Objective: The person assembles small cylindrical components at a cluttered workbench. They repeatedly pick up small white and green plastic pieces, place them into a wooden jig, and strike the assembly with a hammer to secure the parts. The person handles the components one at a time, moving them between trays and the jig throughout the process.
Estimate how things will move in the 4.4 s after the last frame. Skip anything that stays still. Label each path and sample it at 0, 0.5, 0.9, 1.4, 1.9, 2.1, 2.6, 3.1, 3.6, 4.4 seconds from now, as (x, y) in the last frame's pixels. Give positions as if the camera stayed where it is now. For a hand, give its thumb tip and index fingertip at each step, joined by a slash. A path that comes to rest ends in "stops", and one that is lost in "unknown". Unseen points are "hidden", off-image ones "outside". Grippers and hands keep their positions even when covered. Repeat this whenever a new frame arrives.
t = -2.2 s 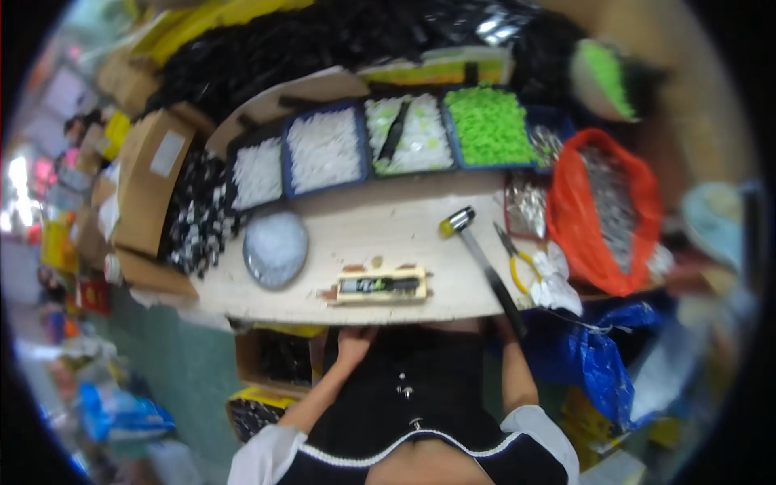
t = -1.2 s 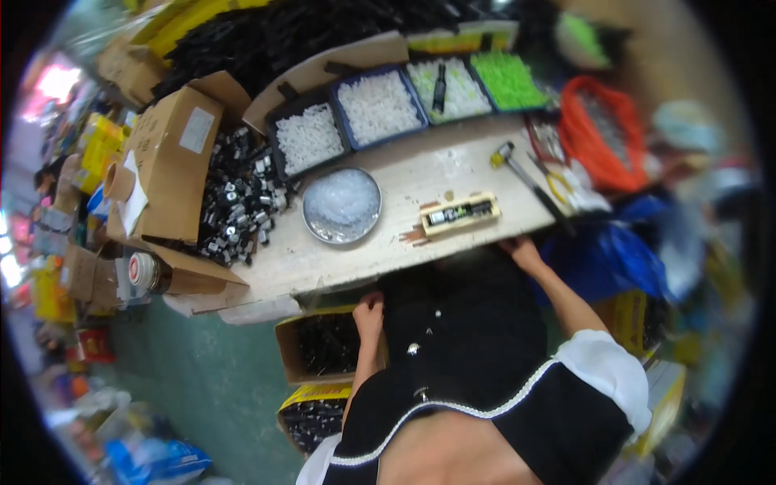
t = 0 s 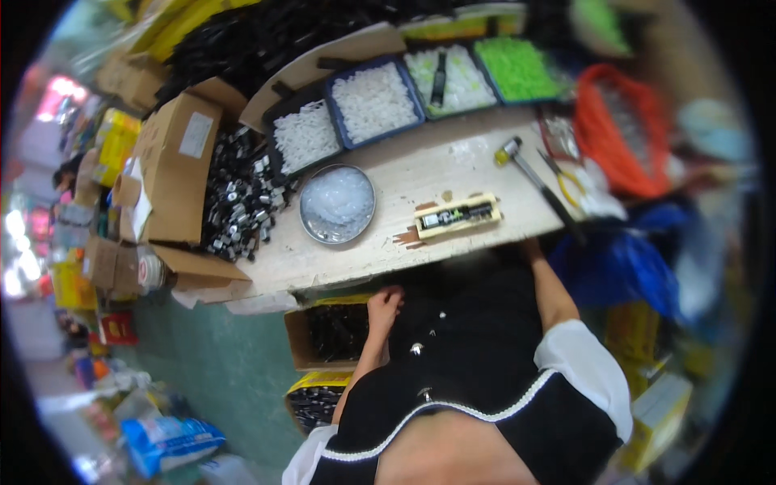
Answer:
slim gray rod part: hidden hidden hidden hidden hidden hidden (602, 106) (501, 162) (499, 168) (486, 182)
thin white plastic piece: hidden hidden hidden hidden (288, 115) (284, 117) (318, 215) (328, 221) hidden hidden
left hand: (399, 292)/(402, 287) (377, 214)/(382, 212) (300, 120)/(286, 106) (299, 126)/(294, 119) (283, 115)/(283, 109) (284, 112)/(283, 111) (317, 217)/(316, 213) (329, 225)/(329, 221) stops
right hand: (512, 231)/(510, 228) (521, 250)/(518, 248) (519, 264)/(518, 257) (587, 153)/(582, 144) (603, 108)/(602, 105) (623, 99)/(623, 95) (600, 117)/(597, 104) (509, 172)/(502, 159) (506, 178)/(499, 166) (493, 188)/(485, 175)

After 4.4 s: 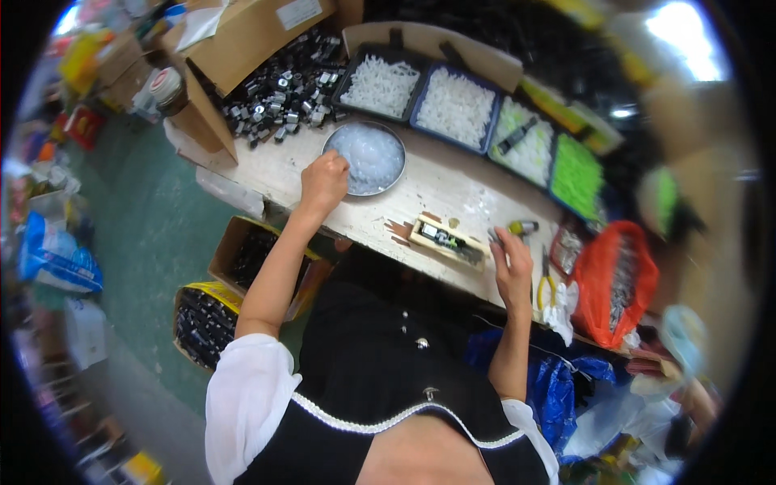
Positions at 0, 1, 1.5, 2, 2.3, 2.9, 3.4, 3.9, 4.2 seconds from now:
slim gray rod part: (493, 236) (503, 235) (502, 237) (519, 244) (506, 250) (496, 242) (491, 242) stops
thin white plastic piece: hidden (439, 216) (448, 220) (448, 215) (449, 228) hidden hidden hidden hidden
left hand: (343, 169)/(344, 168) (436, 211)/(437, 209) (445, 219)/(445, 217) (446, 222)/(448, 212) (445, 245)/(450, 228) (446, 245)/(451, 227) (447, 246)/(447, 239) (445, 247)/(444, 245) (445, 247)/(444, 245)
right hand: (495, 245)/(497, 231) (462, 246)/(466, 231) (474, 253)/(467, 233) (493, 255)/(495, 247) (490, 263)/(490, 259) (476, 256)/(479, 250) (474, 256)/(480, 255) stops

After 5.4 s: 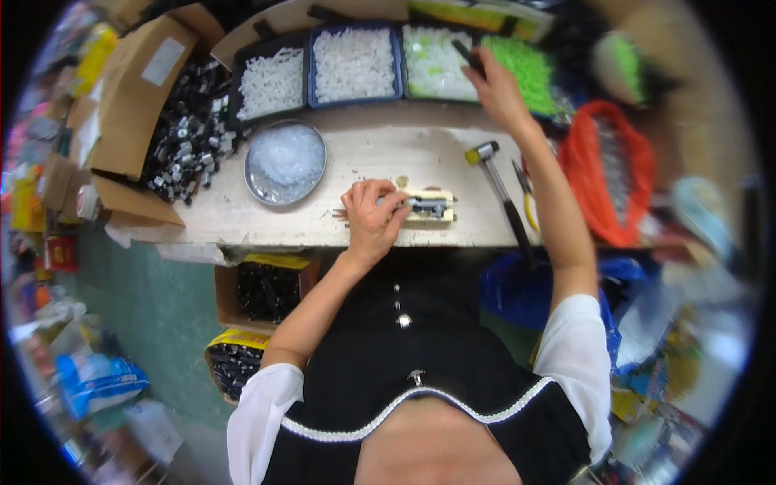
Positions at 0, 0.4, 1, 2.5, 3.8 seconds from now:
small hammer with yellow tip: (506, 201) (506, 201) (506, 201) (478, 229) (441, 219)
black plastic cover shell: (470, 58) (432, 191) (392, 204) (395, 219) (395, 219)
left hand: (405, 211)/(404, 202) (392, 212)/(390, 190) (373, 215)/(369, 185) (373, 211)/(405, 200) (347, 217)/(337, 183)
right hand: (460, 69)/(467, 60) (429, 199)/(431, 177) (391, 213)/(387, 191) (458, 214)/(466, 210) (403, 209)/(395, 196)

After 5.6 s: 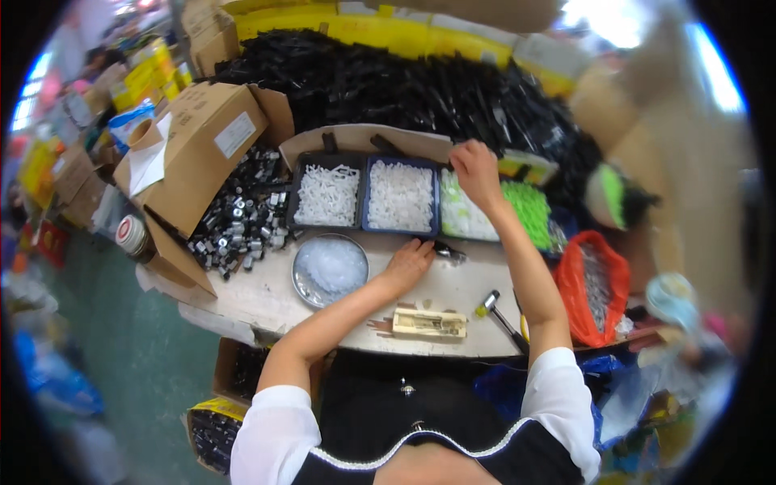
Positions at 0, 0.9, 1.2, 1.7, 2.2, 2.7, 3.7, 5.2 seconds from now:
black plastic housing shell: hidden (411, 263) (430, 323) (427, 326) (432, 327) (436, 324) (448, 325) (448, 325)
small silver and black end cap: hidden hidden hidden (255, 288) (401, 316) (403, 316) (396, 317) (396, 317)
left hand: (423, 263)/(431, 253) (255, 284)/(248, 275) (257, 260)/(247, 254) (266, 291)/(258, 280) (402, 323)/(405, 310) (400, 315)/(398, 312) (396, 213)/(388, 209) (431, 305)/(436, 296)
right hand: (455, 165)/(453, 161) (455, 264)/(443, 254) (457, 328)/(452, 319) (404, 333)/(402, 305) (434, 313)/(433, 305) (431, 316)/(432, 311) (529, 274)/(531, 273) (443, 301)/(444, 296)

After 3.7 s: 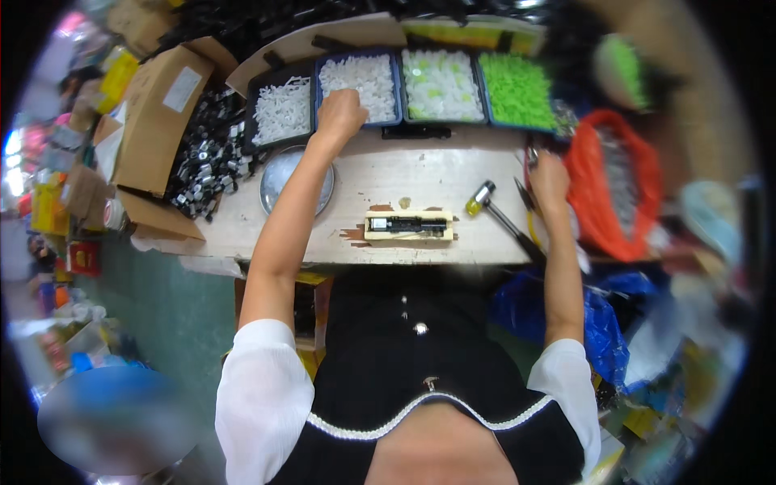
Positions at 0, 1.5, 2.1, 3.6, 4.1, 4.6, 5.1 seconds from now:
small white plastic piece: hidden (405, 200) (408, 205) (395, 216) (392, 224) (392, 224) hidden
small whitish plastic button: hidden hidden hidden hidden hidden (429, 81) (441, 188)
left hand: (361, 110)/(354, 108) (398, 204)/(405, 193) (405, 211)/(408, 198) (396, 219)/(394, 208) (418, 104)/(418, 103) (426, 86)/(425, 81) (432, 187)/(434, 181)
right hand: (539, 163)/(541, 162) (411, 198)/(409, 191) (413, 206)/(414, 202) (454, 188)/(454, 183) (545, 173)/(544, 166) (552, 169)/(548, 155) (480, 175)/(478, 174)

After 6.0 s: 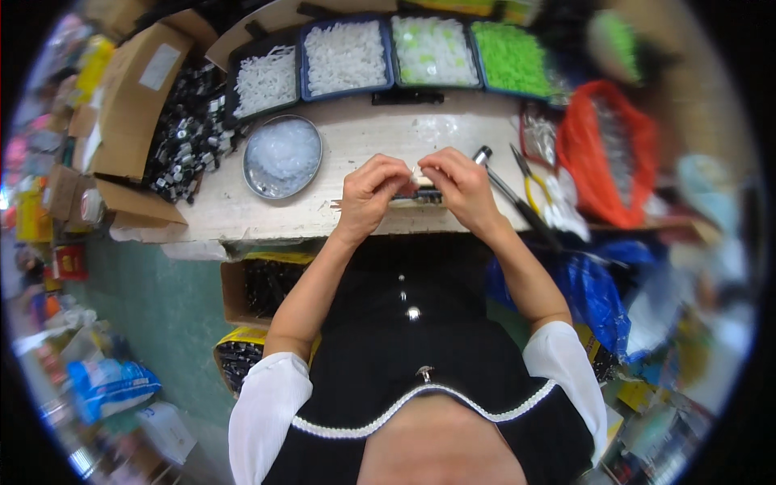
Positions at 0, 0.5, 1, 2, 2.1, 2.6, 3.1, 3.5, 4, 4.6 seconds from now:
small whitish plastic button: (416, 173) (398, 191) (395, 191) hidden hidden hidden hidden hidden hidden hidden
small green plastic piece: hidden hidden hidden hidden hidden (504, 92) (439, 167) (430, 186) (429, 200) (415, 172)
left hand: (406, 179)/(411, 176) (388, 199)/(388, 180) (395, 200)/(394, 186) (484, 69)/(487, 66) (486, 69)/(488, 64) (503, 97)/(501, 90) (436, 169)/(443, 162) (421, 184)/(434, 181) (422, 196)/(433, 197) (404, 173)/(419, 167)
right hand: (425, 173)/(424, 168) (414, 198)/(411, 191) (415, 198)/(408, 189) (537, 140)/(534, 136) (536, 141)/(534, 138) (542, 141)/(539, 132) (494, 149)/(492, 147) (447, 176)/(444, 173) (435, 191)/(431, 183) (433, 177)/(429, 167)

